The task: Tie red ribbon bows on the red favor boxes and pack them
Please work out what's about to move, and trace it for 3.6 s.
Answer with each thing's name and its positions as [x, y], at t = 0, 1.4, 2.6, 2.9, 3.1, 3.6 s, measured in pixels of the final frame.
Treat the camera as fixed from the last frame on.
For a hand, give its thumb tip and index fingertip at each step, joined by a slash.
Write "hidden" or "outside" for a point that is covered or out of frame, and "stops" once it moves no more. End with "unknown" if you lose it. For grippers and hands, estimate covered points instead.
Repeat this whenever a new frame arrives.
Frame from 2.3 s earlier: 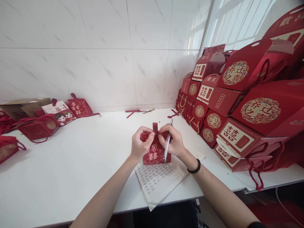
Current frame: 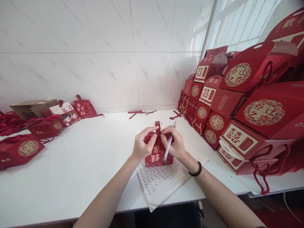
clear ballpoint pen: [169, 144] [169, 144] [170, 144] [169, 144] [169, 144] [177, 142]
left hand: [155, 135]/[159, 129] [157, 135]/[162, 133] [154, 137]/[160, 131] [155, 135]/[160, 131] [155, 136]/[160, 132] [153, 140]/[151, 125]
right hand: [163, 135]/[163, 136] [163, 135]/[163, 136] [164, 136]/[164, 136] [163, 135]/[164, 136] [163, 135]/[165, 136] [168, 132]/[168, 127]

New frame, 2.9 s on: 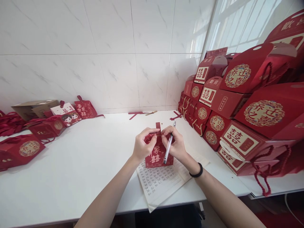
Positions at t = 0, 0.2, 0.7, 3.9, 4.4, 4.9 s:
red favor box with strap loop: [158, 152] [158, 152] [159, 149] outside outside outside
clear ballpoint pen: [169, 144] [170, 144] [178, 142] [164, 143] [163, 142] [199, 172]
left hand: [156, 136]/[160, 131] [156, 136]/[160, 133] [153, 141]/[152, 125] outside outside [42, 215]/outside
right hand: [163, 136]/[165, 137] [163, 136]/[165, 137] [169, 132]/[168, 128] [167, 143]/[164, 141] [164, 143]/[161, 141] [182, 152]/[174, 155]

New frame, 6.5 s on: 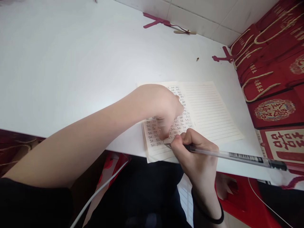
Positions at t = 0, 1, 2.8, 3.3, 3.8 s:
clear ballpoint pen: [226, 155] [229, 153] hidden [227, 169] [159, 156]
left hand: [163, 139]/[167, 123] [164, 138]/[169, 125] outside [27, 132]/[36, 74] [83, 157]/[51, 103]

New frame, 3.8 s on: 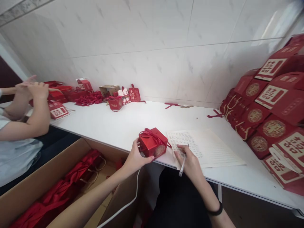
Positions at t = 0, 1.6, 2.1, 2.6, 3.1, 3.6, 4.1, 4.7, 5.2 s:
clear ballpoint pen: [184, 161] hidden [187, 168] [226, 164] [217, 159] stops
red hexagonal favor box with ribbon bow: [153, 143] outside outside hidden hidden hidden hidden hidden hidden
left hand: [153, 155]/[142, 136] outside unknown

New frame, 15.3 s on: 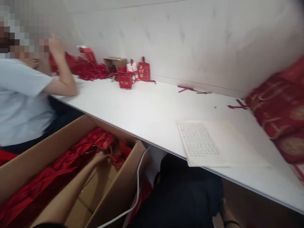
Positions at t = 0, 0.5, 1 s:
clear ballpoint pen: hidden outside [257, 157]
left hand: [113, 153]/[110, 154] [146, 130]/[140, 132] [210, 122]/[203, 126]

